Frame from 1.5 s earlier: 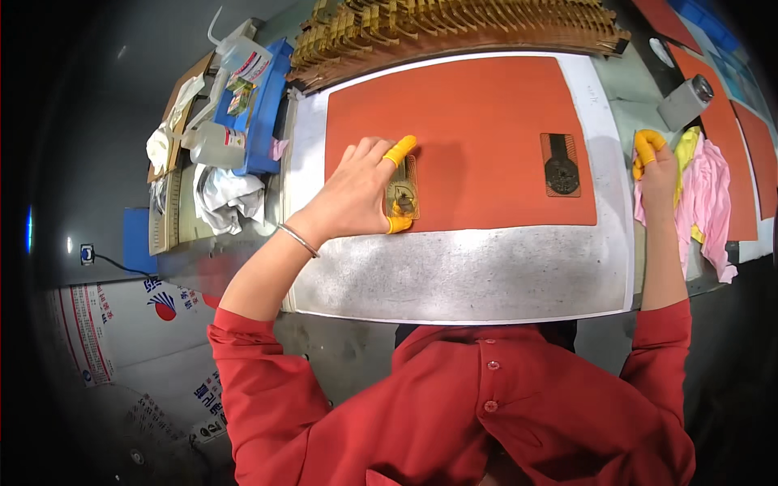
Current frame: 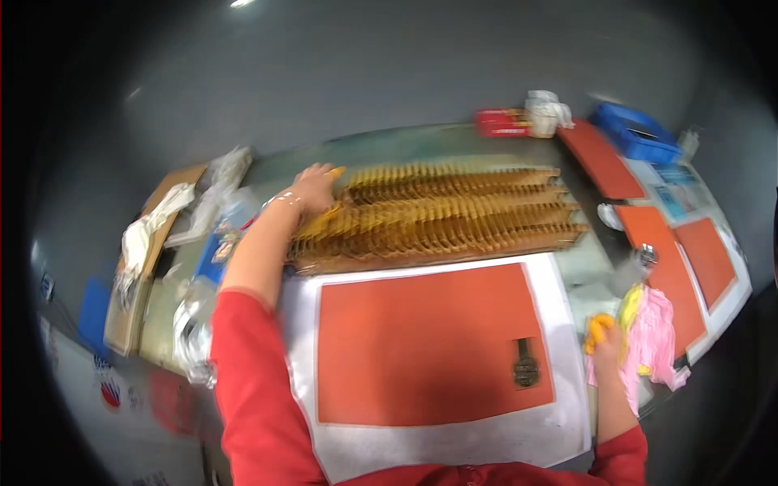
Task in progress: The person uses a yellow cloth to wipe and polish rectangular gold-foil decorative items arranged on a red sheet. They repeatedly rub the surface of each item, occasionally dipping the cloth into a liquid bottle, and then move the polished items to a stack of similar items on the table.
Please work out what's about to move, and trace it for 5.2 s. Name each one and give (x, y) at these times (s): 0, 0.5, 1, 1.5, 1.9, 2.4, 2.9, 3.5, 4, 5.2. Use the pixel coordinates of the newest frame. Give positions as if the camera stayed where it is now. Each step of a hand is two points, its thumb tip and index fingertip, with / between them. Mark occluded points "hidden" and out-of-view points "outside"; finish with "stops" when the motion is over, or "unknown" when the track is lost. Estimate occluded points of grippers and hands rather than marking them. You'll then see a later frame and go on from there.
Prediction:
rectangular gold-foil plate: (525, 363) (525, 363) (525, 363) (529, 375) (403, 245) (335, 188) (336, 184) hidden hidden hidden
left hand: (328, 204)/(339, 168) (321, 200)/(323, 166) (510, 396)/(499, 338) (527, 393)/(523, 345) (420, 270)/(399, 205) (330, 204)/(330, 169) (330, 201)/(332, 171) (353, 204)/(360, 162) (369, 206)/(371, 162) (370, 200)/(369, 159)
right hand: (590, 322)/(588, 321) (575, 317)/(573, 319) (578, 318)/(576, 319) (584, 317)/(582, 318) (594, 319)/(592, 320) (590, 321)/(590, 322) stops

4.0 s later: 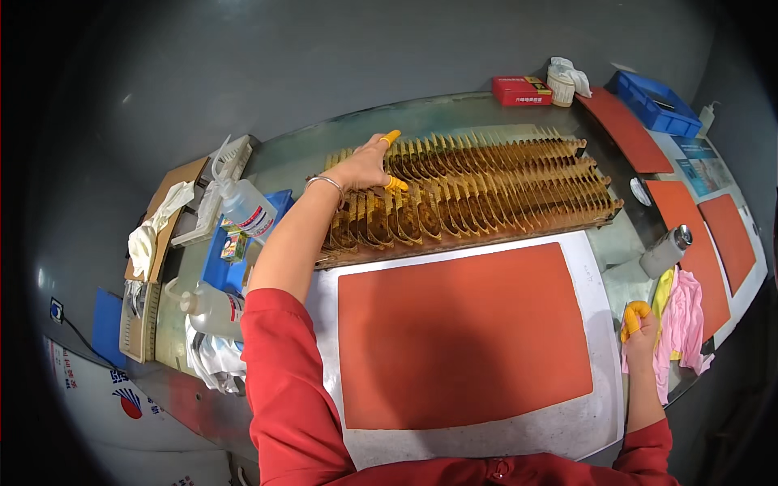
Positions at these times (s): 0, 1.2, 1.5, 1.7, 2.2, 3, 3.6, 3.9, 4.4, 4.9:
black-patterned gold-foil plate: hidden hidden hidden hidden (429, 273) (552, 359) stops
black-patterned gold-foil plate: hidden hidden hidden hidden (442, 279) (516, 378) (513, 369) stops
black-patterned gold-foil plate: hidden hidden hidden hidden (452, 284) (518, 379) (473, 383) stops
black-patterned gold-foil plate: hidden hidden hidden hidden (419, 268) (504, 369) (449, 374) (416, 376) stops
black-patterned gold-foil plate: hidden hidden hidden hidden (425, 271) (507, 372) (451, 377) (405, 383) (371, 385) (371, 385)
pink polishing cloth with gray pad: (625, 352) (623, 354) (623, 354) (623, 356) (621, 352) (620, 352) (624, 347) (625, 346) (577, 402) (508, 468)
left hand: (395, 183)/(394, 135) (397, 177)/(392, 131) (400, 176)/(402, 134) (403, 175)/(405, 133) (436, 302)/(435, 212) (496, 391)/(511, 334) (424, 408)/(440, 346) (382, 413)/(399, 351) (538, 427)/(535, 413) (490, 453)/(461, 417)
right hand: (628, 311)/(626, 312) (624, 308)/(622, 310) (624, 309)/(623, 310) (625, 310)/(624, 310) (617, 305)/(615, 305) (619, 305)/(615, 306) (623, 300)/(619, 299) (626, 301)/(621, 298) (586, 355)/(577, 367) (465, 439)/(460, 436)

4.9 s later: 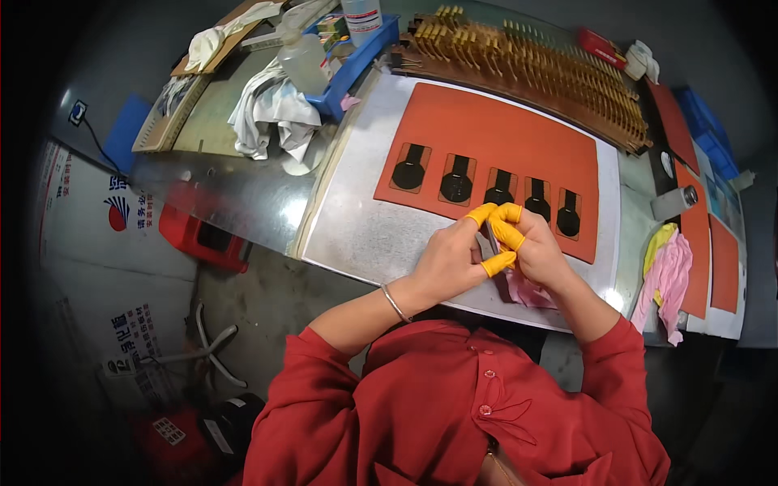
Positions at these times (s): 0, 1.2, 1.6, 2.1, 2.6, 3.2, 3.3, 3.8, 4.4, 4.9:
pink polishing cloth with gray pad: (519, 278) (355, 46) (350, 47) (460, 105) (491, 199) stops
left hand: (503, 261)/(490, 211) (325, 75)/(297, 71) (321, 74)/(296, 71) (375, 120)/(378, 101) (394, 138)/(399, 122) (388, 128)/(385, 123) (386, 124)/(378, 123) (381, 122)/(373, 125) (374, 120)/(369, 124) (374, 122)/(370, 124)
right hand: (494, 223)/(486, 225) (342, 13)/(331, 5) (338, 11)/(330, 7) (417, 67)/(425, 80) (422, 177)/(428, 177) (421, 180)/(426, 177) (423, 180)/(426, 176) (423, 180)/(427, 178) (419, 190)/(425, 187) (422, 189)/(428, 188)

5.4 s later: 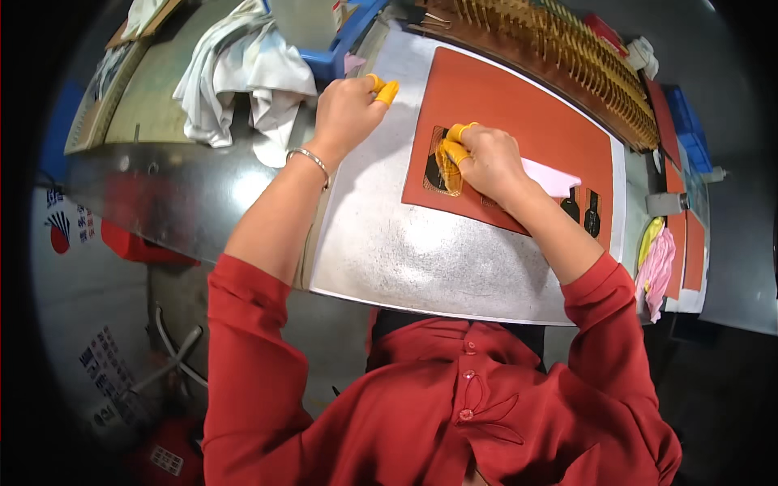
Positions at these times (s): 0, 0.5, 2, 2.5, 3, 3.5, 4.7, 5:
pink polishing cloth with gray pad: (541, 179) (539, 191) (537, 164) (544, 162) (547, 163) (531, 180) (573, 236) (572, 231)
right hand: (454, 156)/(457, 152) (462, 177)/(457, 171) (456, 148)/(455, 143) (460, 145)/(463, 142) (462, 144)/(460, 140) (450, 177)/(446, 170) (498, 206)/(505, 204) (500, 192)/(502, 185)

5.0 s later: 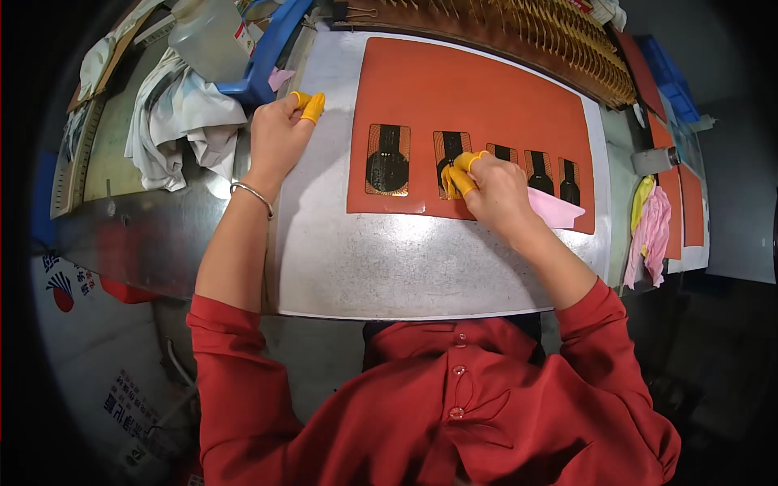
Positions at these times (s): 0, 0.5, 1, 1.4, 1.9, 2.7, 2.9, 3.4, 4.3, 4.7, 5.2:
pink polishing cloth with gray pad: (547, 209) (549, 209) (542, 192) (546, 193) (546, 183) (539, 197) (552, 210) (552, 203) (507, 150) outside outside
left hand: (316, 107)/(307, 112) (319, 102)/(310, 106) (310, 106)/(304, 109) (321, 104)/(308, 109) (320, 105)/(310, 110) (324, 103)/(315, 108) (326, 106)/(316, 109) (326, 107)/(317, 110) (305, 88)/(292, 92) (242, 50)/(191, 49) (241, 47)/(200, 52)
right hand: (461, 178)/(462, 170) (465, 171)/(462, 165) (457, 177)/(460, 175) (464, 175)/(463, 168) (460, 166)/(460, 161) (461, 177)/(458, 170) (463, 187)/(465, 183) (462, 185)/(464, 180) (444, 91)/(444, 98) outside outside

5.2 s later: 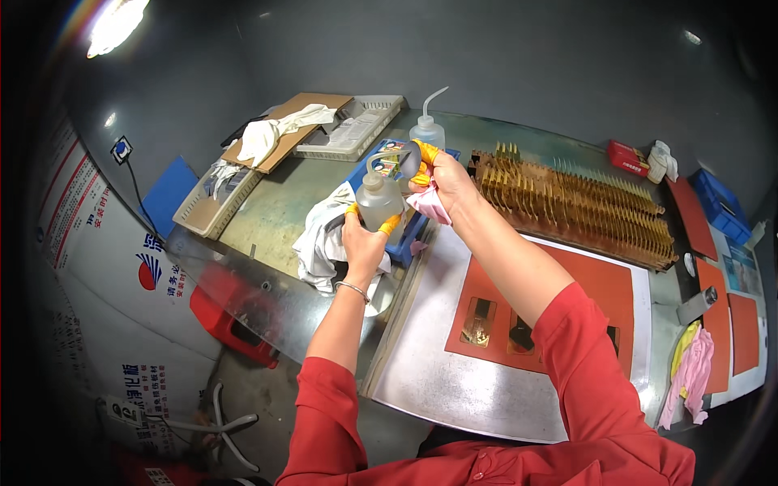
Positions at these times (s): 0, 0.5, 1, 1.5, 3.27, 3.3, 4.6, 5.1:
pink polishing cloth with gray pad: (425, 194) (517, 234) (590, 358) (601, 353) (582, 320) (586, 325) (595, 328) (595, 329)
left hand: (398, 217)/(368, 205) (396, 228)/(365, 211) (450, 263)/(446, 246) (454, 265)/(454, 258) (452, 266)/(449, 263) stops
right hand: (418, 143)/(414, 151) (495, 172)/(494, 181) (525, 339)/(530, 333) (528, 322)/(531, 319) (528, 315)/(531, 310) (529, 309)/(531, 304) stops

